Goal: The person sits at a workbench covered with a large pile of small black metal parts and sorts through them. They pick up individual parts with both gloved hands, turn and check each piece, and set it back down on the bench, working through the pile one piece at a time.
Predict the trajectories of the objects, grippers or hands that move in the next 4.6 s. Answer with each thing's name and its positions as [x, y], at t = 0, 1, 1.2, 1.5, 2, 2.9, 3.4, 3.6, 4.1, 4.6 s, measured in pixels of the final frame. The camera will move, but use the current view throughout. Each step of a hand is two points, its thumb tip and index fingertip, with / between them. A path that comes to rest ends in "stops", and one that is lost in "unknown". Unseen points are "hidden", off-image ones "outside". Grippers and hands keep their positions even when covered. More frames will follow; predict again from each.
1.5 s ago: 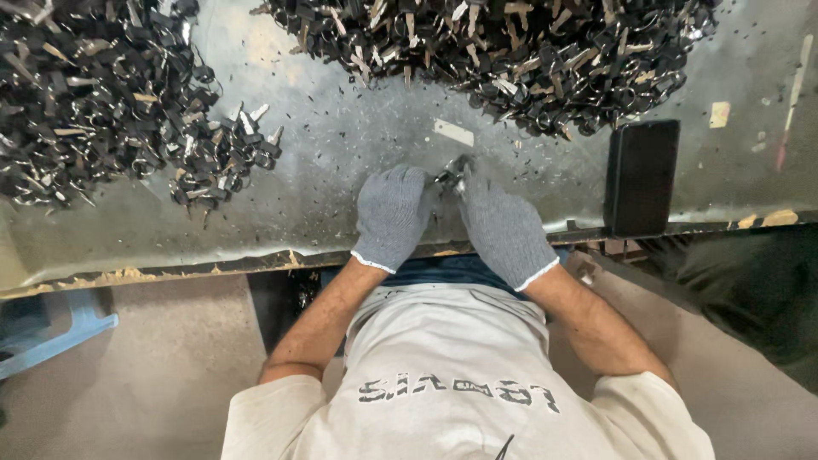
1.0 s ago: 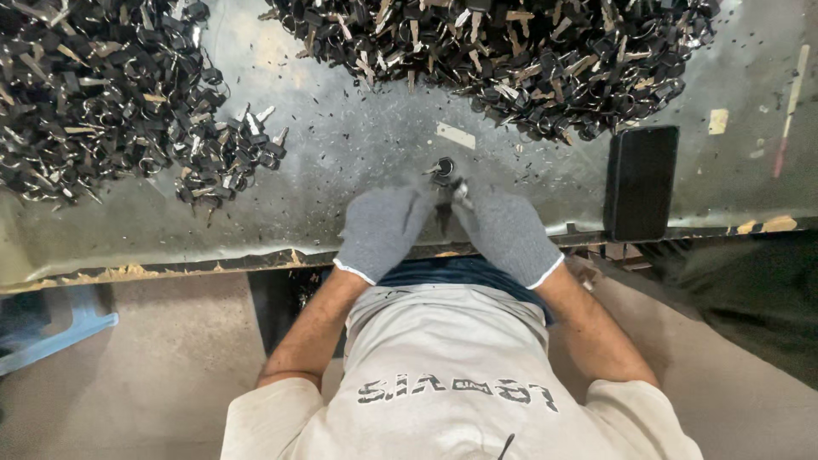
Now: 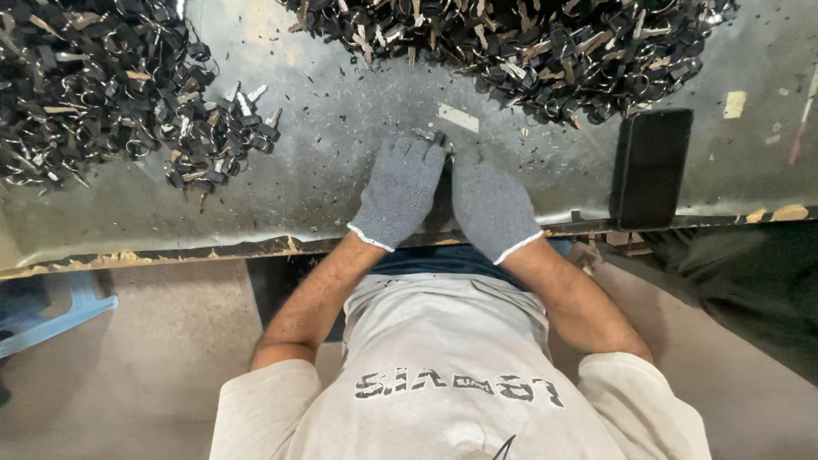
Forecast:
black-headed keys on a ring: [438, 142] [446, 143] [456, 160] [443, 160] [348, 141] [266, 134] stops
black-headed keys on a ring: hidden hidden hidden hidden hidden [444, 141] [452, 143] [455, 141] [453, 157] [440, 150]
small metal trimming tool: [470, 163] [464, 143] [465, 172] [450, 175] [459, 169] [462, 174] [471, 158] [456, 158] [460, 174] [440, 193]
left hand: [433, 174]/[438, 152] [431, 169]/[427, 139] [429, 175]/[426, 166] [435, 183]/[428, 179] [393, 148]/[386, 161] [439, 165]/[430, 125] [435, 173]/[438, 151] [441, 172]/[440, 156] [431, 175]/[425, 168] [431, 160]/[431, 136]
right hand: [463, 175]/[464, 145] [454, 157]/[466, 140] [467, 193]/[473, 166] [455, 185]/[466, 164] [457, 181]/[470, 154] [461, 185]/[475, 162] [455, 181]/[459, 165] [470, 174]/[474, 156] [464, 193]/[478, 169] [443, 208]/[452, 173]

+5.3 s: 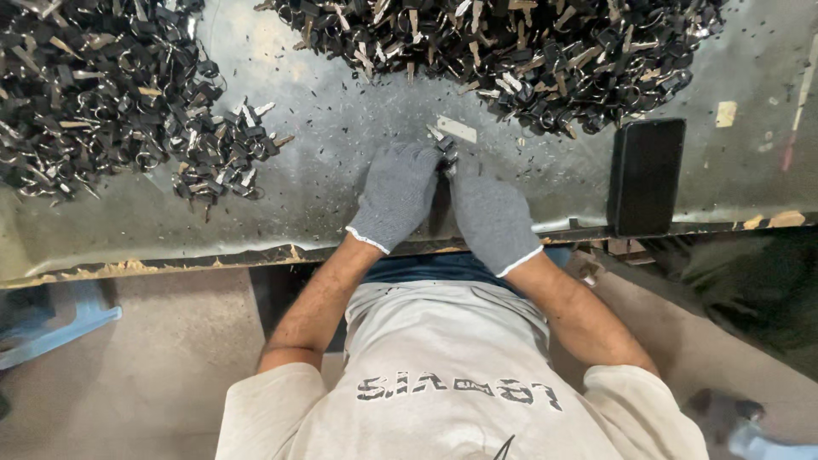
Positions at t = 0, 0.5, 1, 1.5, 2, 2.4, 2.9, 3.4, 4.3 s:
black-headed keys on a ring: [444, 147] [447, 150] [448, 146] [444, 143] [443, 146] [442, 145] [448, 165] [450, 167] [265, 145]
small metal trimming tool: [451, 169] [456, 170] [456, 167] [446, 176] [447, 176] [463, 149] [448, 184] [457, 174] [451, 174]
left hand: [433, 175]/[434, 162] [432, 179]/[436, 160] [431, 178]/[437, 157] [427, 176]/[434, 150] [429, 182]/[437, 152] [427, 173]/[429, 146] [434, 192]/[430, 190] [438, 186]/[424, 188] [483, 71]/[481, 52]
right hand: [459, 183]/[469, 146] [463, 180]/[474, 161] [454, 181]/[469, 149] [460, 179]/[465, 158] [453, 186]/[460, 142] [451, 164]/[460, 154] [460, 196]/[472, 178] [466, 191]/[470, 164] [454, 194]/[465, 170]

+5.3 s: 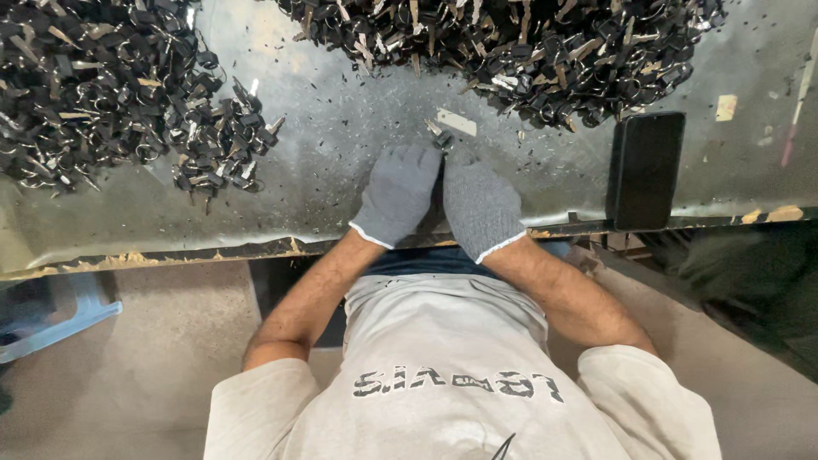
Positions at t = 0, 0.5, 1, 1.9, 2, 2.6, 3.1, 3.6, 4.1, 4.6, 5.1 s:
black-headed keys on a ring: [442, 139] [442, 141] [445, 143] [450, 150] [448, 150] [447, 149] [449, 149] [445, 150] [449, 155] [333, 139] [279, 146]
small metal trimming tool: [450, 163] [449, 160] [458, 164] [450, 178] [446, 178] [479, 173] [447, 162] [455, 155] [447, 182] [458, 175] hidden
left hand: [429, 175]/[433, 159] [432, 173]/[435, 158] [429, 172]/[427, 133] [437, 186]/[430, 186] [437, 188]/[427, 186] [436, 170]/[435, 146] [433, 174]/[432, 157] [429, 176]/[431, 152] [435, 193]/[425, 188] [400, 151]/[394, 152] [464, 172]/[467, 152]
right hand: [459, 174]/[466, 160] [471, 169]/[477, 155] [456, 178]/[470, 154] [462, 187]/[472, 162] [445, 196]/[456, 175] [474, 186]/[491, 171] [456, 177]/[467, 158] [444, 172]/[452, 150] [450, 197]/[463, 185] [460, 190]/[474, 170] [477, 201]/[483, 187]

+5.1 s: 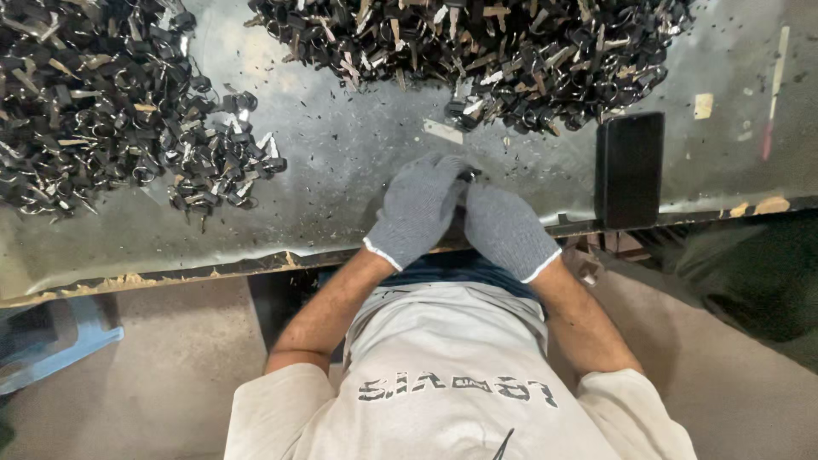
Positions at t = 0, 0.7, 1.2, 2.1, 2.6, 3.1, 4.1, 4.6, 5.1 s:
black-headed keys on a ring: [468, 175] [443, 165] [442, 158] [442, 159] [448, 157] [448, 163] [442, 169] [447, 168] [436, 180]
small metal trimming tool: hidden hidden [445, 170] [449, 171] [451, 176] [453, 182] [439, 195] [447, 186] [426, 219]
left hand: [454, 181]/[456, 162] [424, 193]/[429, 171] [422, 191]/[424, 170] [425, 184]/[420, 155] [423, 188]/[433, 162] [416, 188]/[414, 175] [419, 199]/[431, 174] [424, 193]/[428, 175] [430, 177]/[452, 141]
right hand: [470, 209]/[475, 195] [454, 191]/[460, 185] [452, 185]/[461, 166] [446, 188]/[454, 162] [441, 204]/[448, 183] [452, 198]/[465, 170] [452, 209]/[459, 197] [458, 196]/[468, 173] [433, 237]/[440, 217]

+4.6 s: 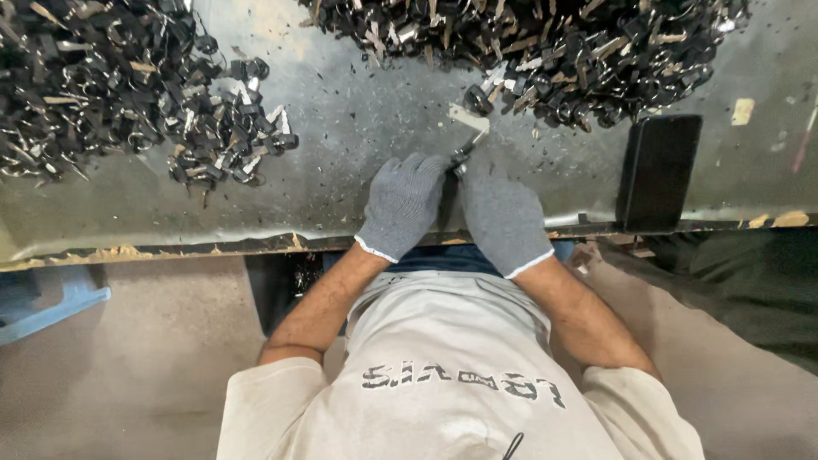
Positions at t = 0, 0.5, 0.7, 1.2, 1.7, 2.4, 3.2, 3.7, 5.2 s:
black-headed keys on a ring: [463, 152] [453, 168] [467, 146] [461, 139] [467, 141] [459, 141] [458, 140] [441, 158] [288, 110]
black-headed keys on a ring: [479, 97] [479, 97] [479, 97] [479, 97] [479, 97] [479, 97] [479, 97] [479, 97] [455, 146]
small metal trimming tool: [460, 171] [436, 204] [472, 170] [457, 157] [457, 154] [452, 160] [459, 157] [452, 175] [465, 166]
left hand: [436, 177]/[442, 159] [446, 162]/[474, 126] [441, 155]/[436, 131] [437, 169]/[446, 148] [437, 166]/[447, 148] [434, 165]/[443, 145] [433, 170]/[432, 143] [435, 182]/[433, 170] [435, 164]/[429, 142]
right hand: [471, 183]/[483, 159] [442, 224]/[451, 203] [471, 184]/[491, 156] [475, 178]/[477, 163] [473, 165]/[477, 152] [467, 173]/[476, 150] [462, 167]/[480, 151] [446, 195]/[457, 180] [460, 183]/[475, 148]

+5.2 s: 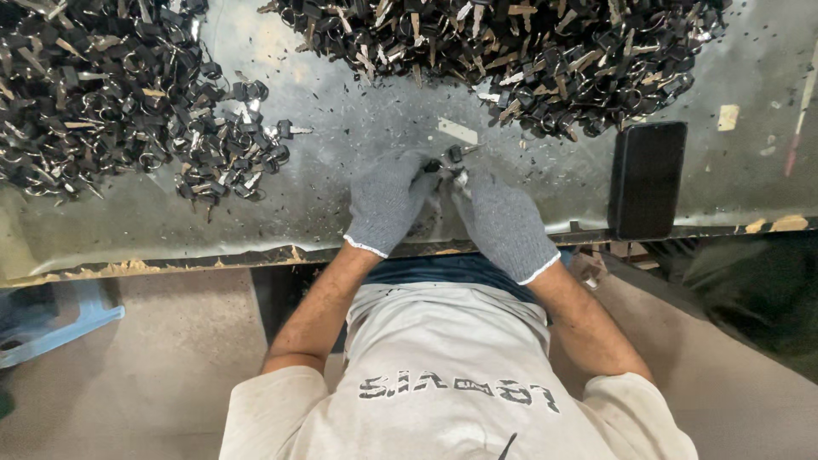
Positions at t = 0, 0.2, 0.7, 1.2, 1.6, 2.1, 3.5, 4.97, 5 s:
black-headed keys on a ring: [449, 160] [452, 160] [441, 150] [437, 148] [439, 145] [447, 167] [441, 156] stops
small metal trimming tool: [461, 179] [448, 173] [447, 169] [446, 167] [447, 174] [455, 181] [446, 173] [449, 187] [448, 186]
left hand: [432, 178]/[426, 157] [430, 181]/[432, 165] [431, 179]/[434, 159] [430, 178]/[435, 161] [428, 181]/[444, 155] [433, 187]/[419, 181] [426, 186]/[430, 168] [430, 192]/[437, 168] [431, 195]/[439, 172]
right hand: [457, 196]/[470, 162] [461, 183]/[471, 175] [457, 176]/[463, 146] [460, 182]/[465, 168] [457, 185]/[470, 172] [457, 203]/[472, 165] [458, 188]/[464, 173] [463, 199]/[468, 179] [461, 197]/[471, 180]

